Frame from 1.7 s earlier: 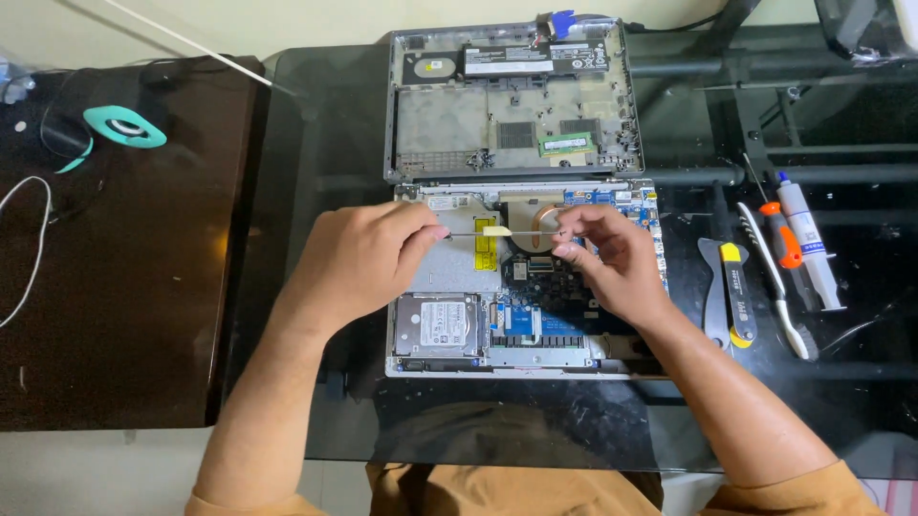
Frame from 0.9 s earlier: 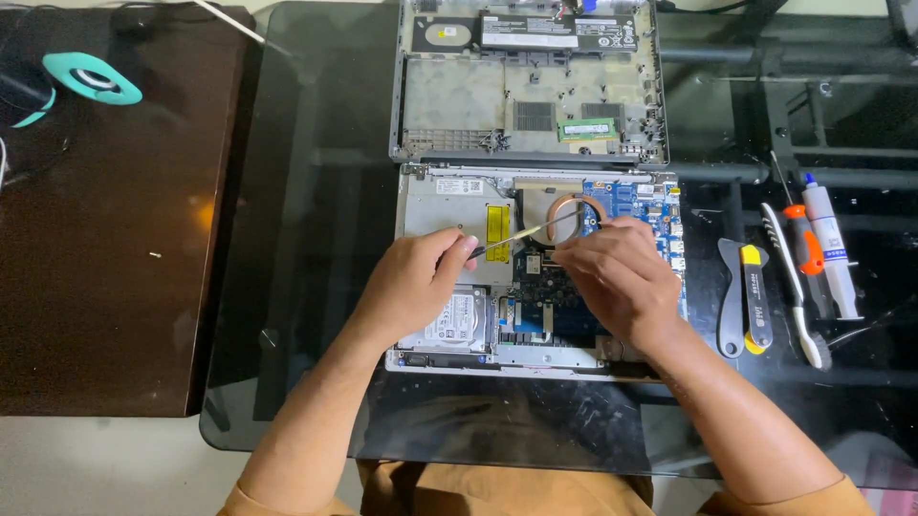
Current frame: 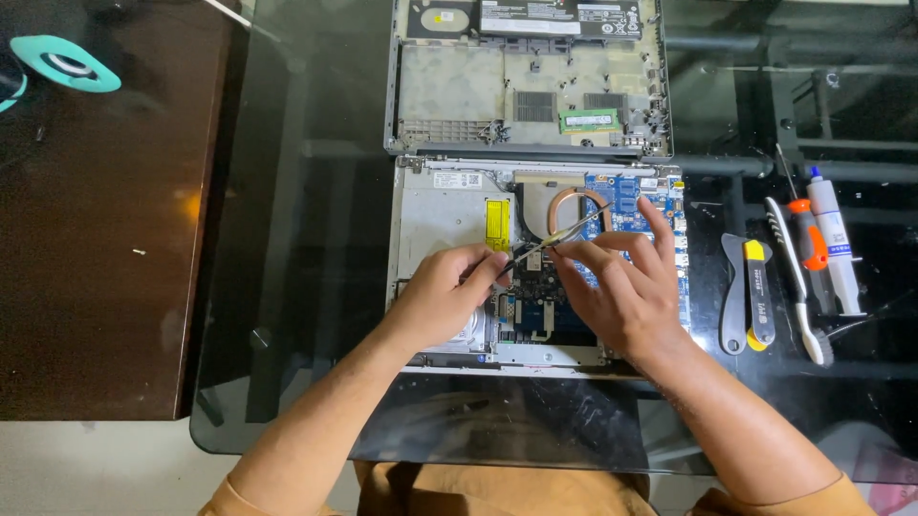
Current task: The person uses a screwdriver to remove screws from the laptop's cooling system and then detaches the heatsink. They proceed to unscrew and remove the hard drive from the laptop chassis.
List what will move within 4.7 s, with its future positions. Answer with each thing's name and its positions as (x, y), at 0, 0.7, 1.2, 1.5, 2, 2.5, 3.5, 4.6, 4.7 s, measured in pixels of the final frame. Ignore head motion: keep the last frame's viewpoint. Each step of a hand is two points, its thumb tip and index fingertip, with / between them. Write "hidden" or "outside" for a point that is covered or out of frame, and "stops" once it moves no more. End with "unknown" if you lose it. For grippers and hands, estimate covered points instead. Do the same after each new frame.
thin black screwdriver with yellow tape: (542, 245) (460, 162) (462, 164) (460, 163) (469, 167) (474, 171) (512, 181) (517, 174) (520, 170)
left hand: (503, 255)/(506, 289) (441, 208)/(453, 231) (444, 209)/(454, 229) (441, 207)/(452, 227) (452, 214)/(459, 232) (464, 223)/(465, 237) (518, 240)/(530, 245) (519, 225)/(520, 238) (520, 227)/(519, 239)
right hand: (560, 247)/(566, 241) (574, 233)/(567, 225) (576, 237)/(568, 239) (573, 234)/(569, 236) (579, 231)/(573, 233) (590, 233)/(579, 229) (586, 230)/(578, 229) (551, 251)/(549, 231) (539, 255)/(544, 219)

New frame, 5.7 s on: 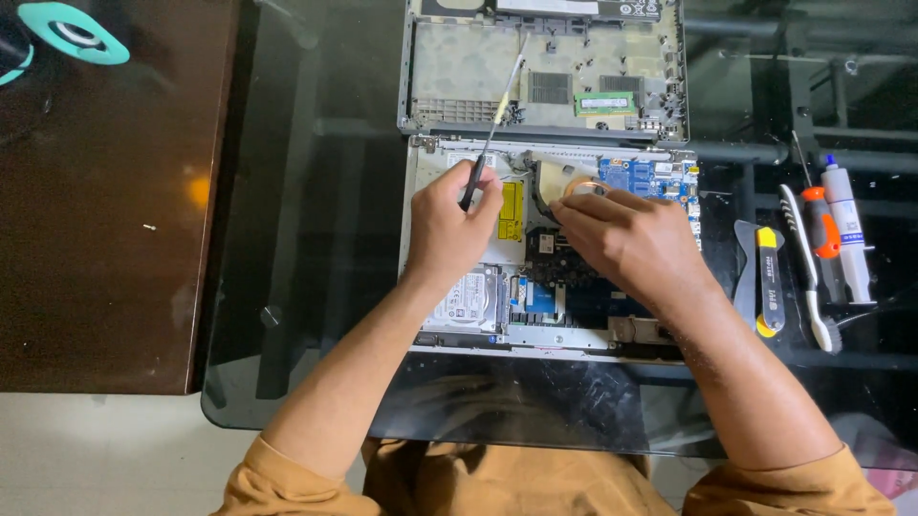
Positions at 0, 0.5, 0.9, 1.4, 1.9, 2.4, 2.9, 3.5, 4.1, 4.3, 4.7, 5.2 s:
thin black screwdriver with yellow tape: (496, 122) (473, 128) (477, 139) (507, 166) (492, 162) (495, 163) (479, 152) (508, 178) (457, 254) (460, 248) (468, 180) (446, 167)
heatsink with copper pipe: (568, 191) (648, 157) (622, 203) (572, 250) (563, 254) (564, 253) (640, 246) (572, 263) (580, 311) (575, 314) (577, 296) (559, 281)
left hand: (500, 183)/(500, 185) (481, 185)/(484, 188) (495, 213)/(504, 217) (533, 282)/(540, 245) (520, 275)/(525, 246) (521, 273)/(526, 245) (523, 258)/(522, 229) (534, 261)/(520, 267) (528, 292)/(521, 270) (528, 304)/(519, 264) (521, 300)/(536, 214) (499, 237)/(525, 220)
right hand: (566, 217)/(557, 218) (671, 172)/(690, 156) (651, 225)/(656, 211) (584, 301)/(584, 307) (602, 288)/(615, 288) (592, 282)/(613, 275) (661, 277)/(672, 280) (600, 292)/(582, 248) (608, 333)/(587, 304) (599, 322)/(582, 309) (591, 306)/(583, 305) (590, 320)/(559, 294)

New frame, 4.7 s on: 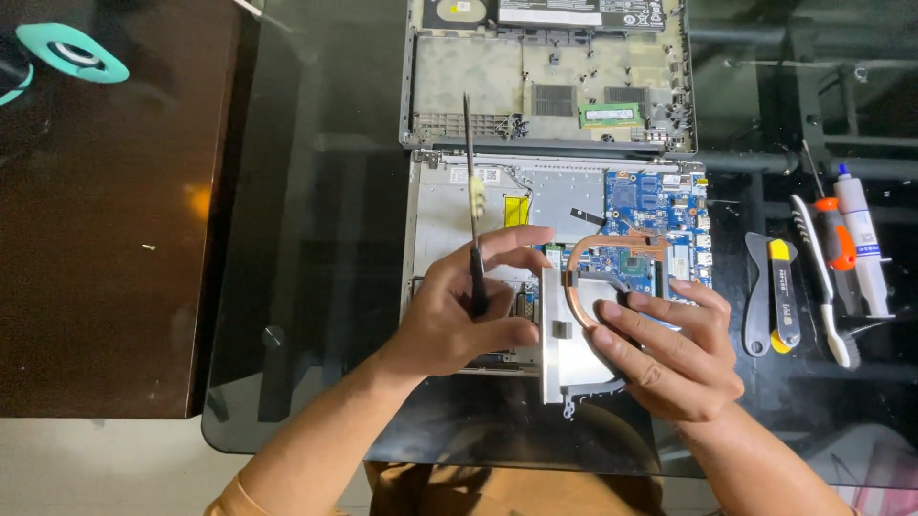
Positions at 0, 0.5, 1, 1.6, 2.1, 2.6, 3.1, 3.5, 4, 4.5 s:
thin black screwdriver with yellow tape: (475, 206) (452, 191) (380, 156) (393, 156) (387, 156) (398, 149) (398, 150) (402, 152) (403, 151) (399, 131)
heatsink with copper pipe: (590, 325) (568, 310) (637, 93) (598, 55) outside outside (615, 2) (584, 20) (583, 24) (591, 40)
left hand: (532, 332)/(545, 239) (507, 263)/(533, 244) (420, 203)/(466, 216) (431, 206)/(476, 223) (426, 203)/(473, 223) (433, 207)/(475, 226) (431, 210)/(470, 227) (435, 213)/(469, 229) (431, 210)/(467, 225) (391, 183)/(424, 191)
right hand: (604, 333)/(595, 333) (603, 351)/(570, 323) (650, 116)/(630, 99) (613, 63)/(594, 45) outside outside outside (610, 4)/outside (621, 3)/(642, 1) (710, 216)/(718, 220)

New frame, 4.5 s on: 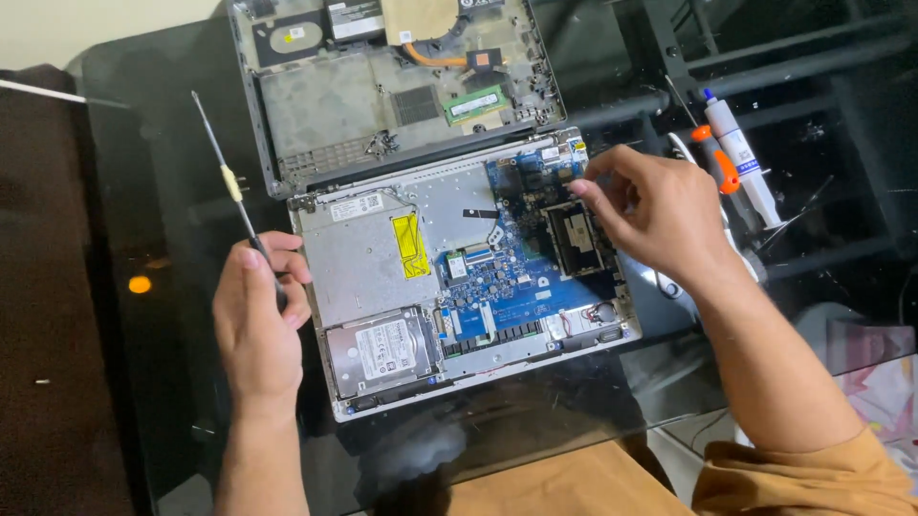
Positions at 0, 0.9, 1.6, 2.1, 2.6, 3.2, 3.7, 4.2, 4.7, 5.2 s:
thin black screwdriver with yellow tape: (237, 196) (291, 192) (283, 194) (250, 191) (260, 195) (239, 196) (193, 207) (99, 223) (209, 187) (154, 198)
silver optical drive with yellow label: (366, 255) (366, 255) (366, 255) (366, 255) (360, 255) (345, 258) (311, 265) (239, 285) (368, 245) (342, 38)
left hand: (245, 253)/(293, 244) (257, 245)/(265, 230) (252, 242)/(243, 239) (317, 258)/(278, 269) (340, 265)/(292, 266) (330, 264)/(275, 263) (288, 275)/(235, 272) (202, 292)/(148, 292) (325, 250)/(271, 256) (210, 224)/(240, 237)
right hand: (582, 182)/(595, 181) (586, 219)/(578, 191) (579, 245)/(572, 208) (540, 275)/(527, 210) (425, 354)/(433, 257) (420, 369)/(420, 267) (456, 313)/(463, 256) (468, 278)/(475, 234) (429, 253)/(417, 228) (392, 50)/(391, 39)

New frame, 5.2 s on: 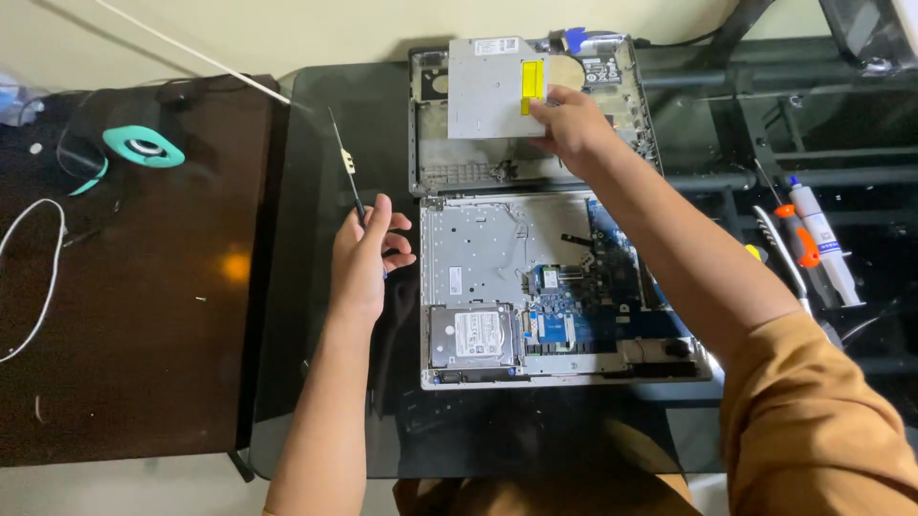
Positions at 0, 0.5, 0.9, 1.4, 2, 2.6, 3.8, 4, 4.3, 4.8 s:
thin black screwdriver with yellow tape: (350, 172) (360, 171) (367, 172) (361, 166) (404, 243) (404, 338) (371, 352) (379, 351) (382, 317) (438, 291)
silver optical drive with yellow label: (498, 89) (467, 79) (460, 83) (456, 103) hidden hidden hidden hidden hidden hidden
left hand: (383, 198)/(392, 216) (391, 201)/(399, 218) (398, 201)/(399, 225) (357, 201)/(385, 228) (396, 274)/(384, 293) (413, 371)/(431, 346) (410, 388)/(428, 362) (423, 387)/(434, 365) (440, 358)/(430, 354) (446, 331)/(445, 335)
right hand: (532, 103)/(529, 96) (497, 79)/(493, 83) (488, 78)/(502, 82) (549, 146)/(550, 130) (604, 334)/(595, 300) (525, 379)/(521, 307) (556, 373)/(565, 312) (556, 374)/(564, 311) (554, 366)/(541, 320) (555, 369)/(548, 301)

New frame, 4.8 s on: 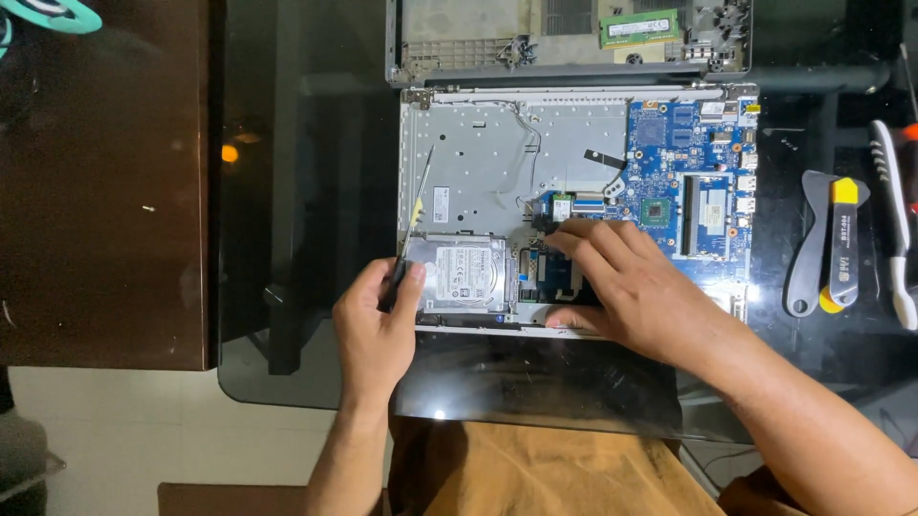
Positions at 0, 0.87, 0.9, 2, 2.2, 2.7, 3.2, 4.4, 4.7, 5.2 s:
thin black screwdriver with yellow tape: (413, 221) (415, 220) (416, 220) (425, 227) (417, 223) (412, 217) (412, 216) (360, 215) stops
2.5-inch hard drive with white label: (459, 274) (459, 272) (460, 273) (461, 273) (459, 273) (457, 273) (457, 273) (431, 269) stops
left hand: (419, 271)/(421, 273) (421, 262)/(422, 269) (421, 262)/(423, 269) (428, 259)/(427, 266) (418, 257)/(426, 267) (420, 250)/(435, 280) (419, 254)/(436, 278) (381, 261)/(401, 282) (384, 258)/(403, 280) (385, 257)/(402, 269)
right hand: (547, 323)/(550, 242) (548, 256)/(541, 255) (548, 255)/(540, 254) (560, 241)/(549, 236) (555, 245)/(546, 242) (542, 273)/(535, 273) (535, 277)/(525, 270) (526, 292)/(528, 281) (528, 280)/(528, 276) (527, 276)/(529, 274)

